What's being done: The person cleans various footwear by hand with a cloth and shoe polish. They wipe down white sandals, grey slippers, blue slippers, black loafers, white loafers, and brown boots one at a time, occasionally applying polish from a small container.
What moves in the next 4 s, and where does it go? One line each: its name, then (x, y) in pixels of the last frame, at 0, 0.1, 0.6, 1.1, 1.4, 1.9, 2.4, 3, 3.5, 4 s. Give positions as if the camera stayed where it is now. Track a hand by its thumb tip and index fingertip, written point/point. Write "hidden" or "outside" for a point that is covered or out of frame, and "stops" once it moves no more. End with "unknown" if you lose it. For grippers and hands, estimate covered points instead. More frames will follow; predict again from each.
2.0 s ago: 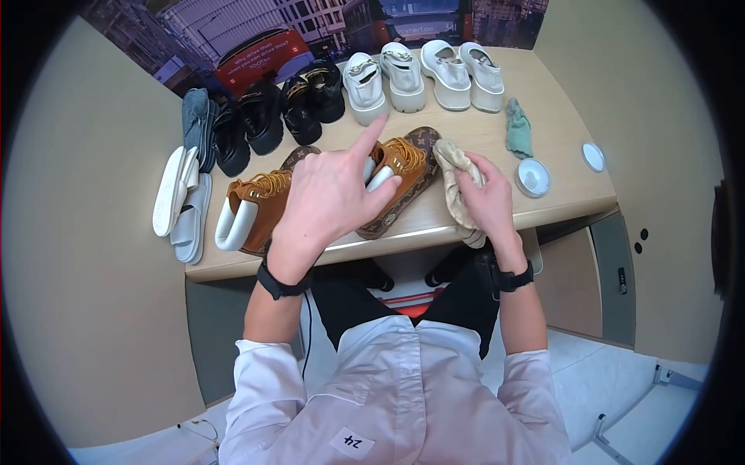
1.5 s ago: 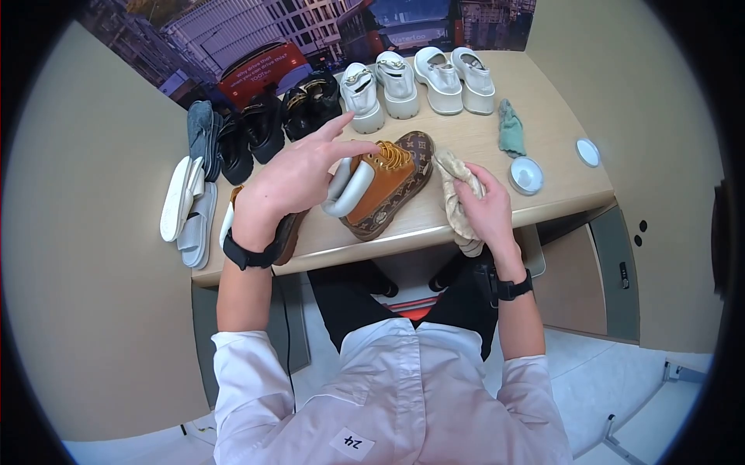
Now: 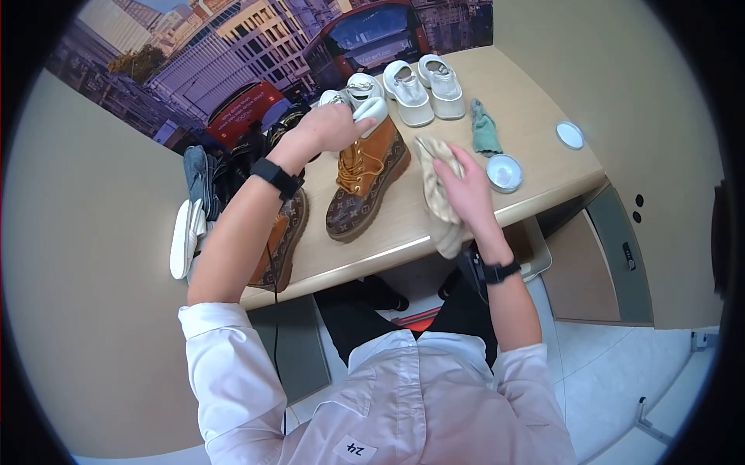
beige cloth: (440, 192) (424, 172) (376, 211) (335, 216) (389, 217) (382, 170) (400, 159) (457, 216) (537, 83) (526, 101)
left hand: (377, 121)/(341, 131) (379, 120)/(346, 134) (378, 120)/(350, 139) (375, 120)/(355, 132) (373, 121)/(358, 125) (374, 117)/(357, 127) (373, 120)/(356, 126) (373, 118)/(353, 131) (372, 117)/(352, 130) (375, 117)/(359, 123)
right hand: (436, 160)/(441, 145) (422, 137)/(430, 123) (370, 221)/(371, 203) (340, 236)/(325, 219) (397, 214)/(389, 199) (382, 158)/(382, 148) (396, 131)/(394, 126) (451, 180)/(445, 161) (535, 60)/(547, 52) (442, 102)/(450, 62)

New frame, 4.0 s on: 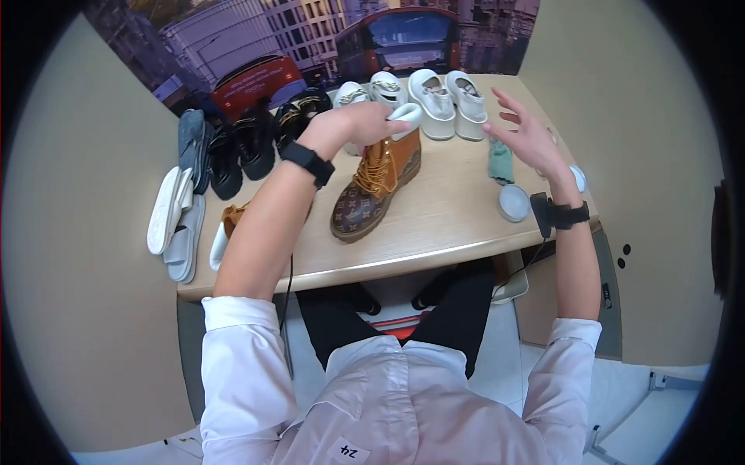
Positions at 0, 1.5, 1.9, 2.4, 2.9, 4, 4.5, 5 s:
brown lace-up boot with white collar: (380, 174) (414, 174) (424, 177) (422, 176) (419, 177) (427, 171) stops
brown lace-up boot with white collar: (233, 221) (260, 226) (263, 223) (278, 223) (288, 220) (288, 213) stops
small round polish tin: (513, 203) (513, 203) (513, 203) (513, 203) (513, 203) (513, 203) (485, 231) (393, 265)
left hand: (413, 124)/(389, 125) (246, 244)/(235, 230) (242, 235)/(236, 220) (248, 232)/(243, 217) (254, 239)/(247, 217) (242, 228)/(238, 203) (385, 269)/(411, 265) (364, 235)/(413, 251)
right hand: (482, 127)/(495, 90) (420, 160)/(425, 138) (425, 162)/(434, 140) (438, 177)/(449, 142) (433, 166)/(450, 133) (510, 229)/(545, 175) (480, 257)/(515, 178) (515, 146)/(528, 133)

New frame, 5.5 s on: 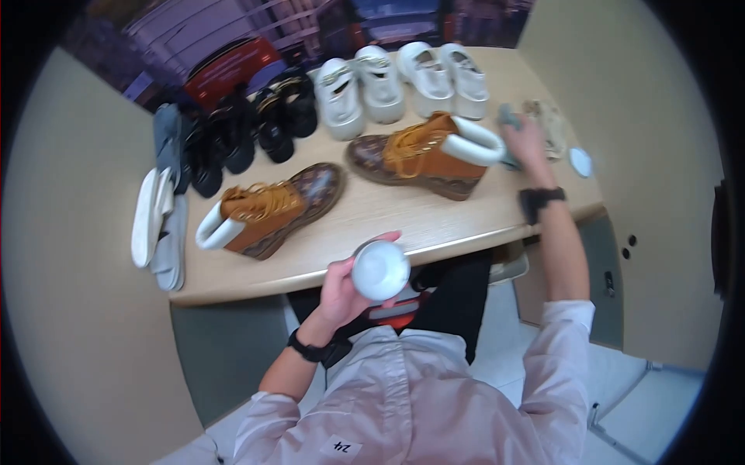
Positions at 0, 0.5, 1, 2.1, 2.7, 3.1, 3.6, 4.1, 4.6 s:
green cloth: (509, 126) (462, 262) (388, 260) (569, 270) (562, 274) (504, 268) (386, 212) (310, 189) (310, 158)
small round polish tin: (381, 270) (387, 256) (378, 256) (530, 201) (525, 185) stops
left hand: (349, 250)/(397, 239) (357, 229)/(398, 219) (364, 249)/(385, 223) (538, 219)/(524, 179) (534, 208)/(522, 164) (253, 268)/(250, 262) (255, 229)/(229, 207) stops
right hand: (506, 123)/(511, 116) (456, 275)/(455, 242) (400, 295)/(383, 267) (582, 263)/(570, 248) (577, 264)/(565, 246) (509, 260)/(493, 245) (368, 210)/(370, 177) (330, 200)/(306, 186) (322, 170)/(302, 150)

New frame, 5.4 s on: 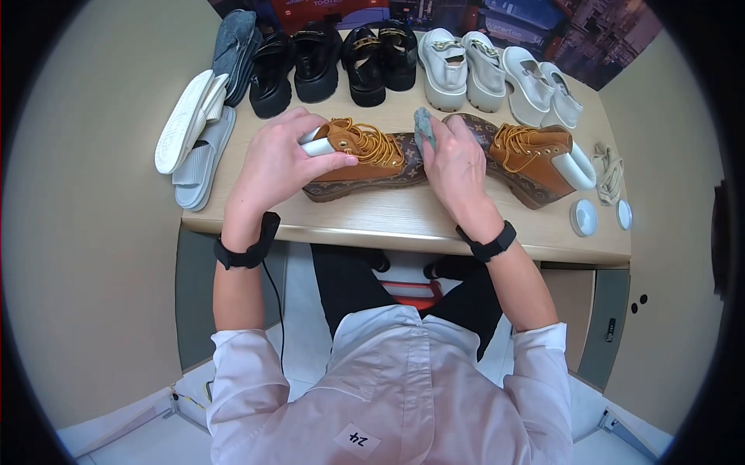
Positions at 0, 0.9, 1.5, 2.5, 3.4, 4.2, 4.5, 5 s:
brown lace-up boot with white collar: (361, 159) (362, 155) (366, 155) (357, 156) (359, 153) (363, 168) (383, 173) (368, 156)
green cloth: (424, 129) (432, 126) (387, 187) (408, 191) (405, 180) (435, 212) (454, 213) (456, 150)
left hand: (353, 164)/(324, 133) (355, 151)/(316, 135) (370, 145)/(327, 149) (351, 141)/(324, 135) (350, 130)/(324, 145) (319, 169)/(378, 165) (359, 153)/(362, 136) (422, 110)/(362, 109)
right hand: (427, 142)/(432, 125) (435, 141)/(441, 115) (385, 178)/(397, 170) (400, 186)/(408, 175) (405, 171)/(419, 164) (430, 201)/(439, 185) (455, 199)/(460, 185) (461, 138)/(472, 127)

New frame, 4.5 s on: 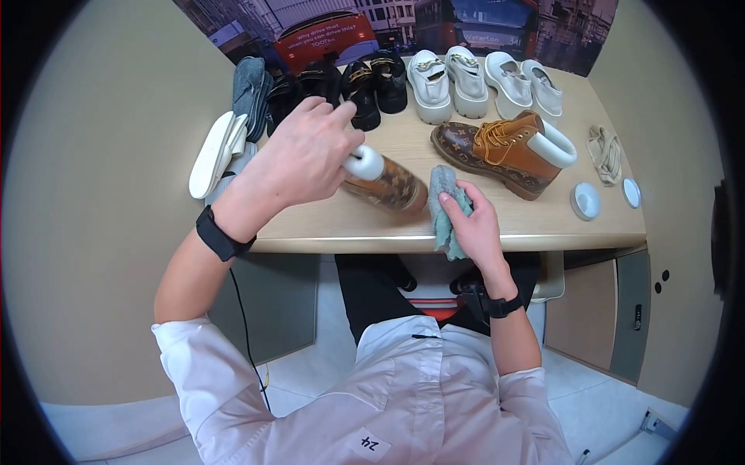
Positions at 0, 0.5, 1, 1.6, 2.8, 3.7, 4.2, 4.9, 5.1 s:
brown lace-up boot with white collar: (375, 180) (366, 170) (351, 168) (353, 169) (362, 165) (359, 161) (360, 166) (359, 178) (354, 174)
green cloth: (446, 209) (434, 151) (372, 152) (383, 127) (346, 226) (355, 211) (446, 223) (494, 248) (504, 254)
left hand: (344, 161)/(344, 148) (395, 122)/(351, 130) (375, 100)/(347, 121) (376, 101)/(357, 121) (380, 102)/(359, 120) (379, 104)/(357, 116) (369, 122)/(362, 102) (324, 182)/(356, 176) (335, 195)/(380, 180)
right hand: (442, 195)/(450, 185) (433, 139)/(446, 129) (374, 165)/(373, 142) (381, 124)/(394, 105) (358, 242)/(352, 220) (383, 227)/(367, 208) (453, 230)/(447, 204) (492, 244)/(492, 228) (503, 250)/(504, 233)

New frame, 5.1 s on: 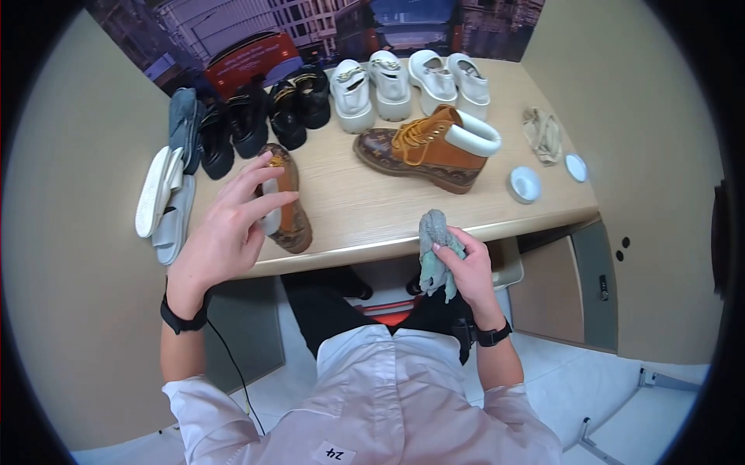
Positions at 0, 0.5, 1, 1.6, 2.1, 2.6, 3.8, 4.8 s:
brown lace-up boot with white collar: (428, 150) (428, 150) (410, 166) (402, 166) (393, 196) (395, 192) (401, 189) (392, 186)
green cloth: (436, 252) (519, 165) (470, 218) (492, 229) (522, 193) (430, 160) (444, 152) (402, 225)
left hand: (251, 222)/(289, 202) (452, 205)/(435, 164) (461, 236)/(399, 153) (421, 185)/(387, 148) (366, 208)/(364, 171) (386, 188)/(365, 156) (386, 186)/(364, 154) (374, 177)/(357, 163)
right hand: (435, 249)/(434, 231) (528, 148)/(513, 143) (479, 205)/(468, 188) (504, 214)/(495, 194) (521, 184)/(521, 167) (451, 174)/(428, 159) (459, 157)/(439, 142) (399, 238)/(410, 209)

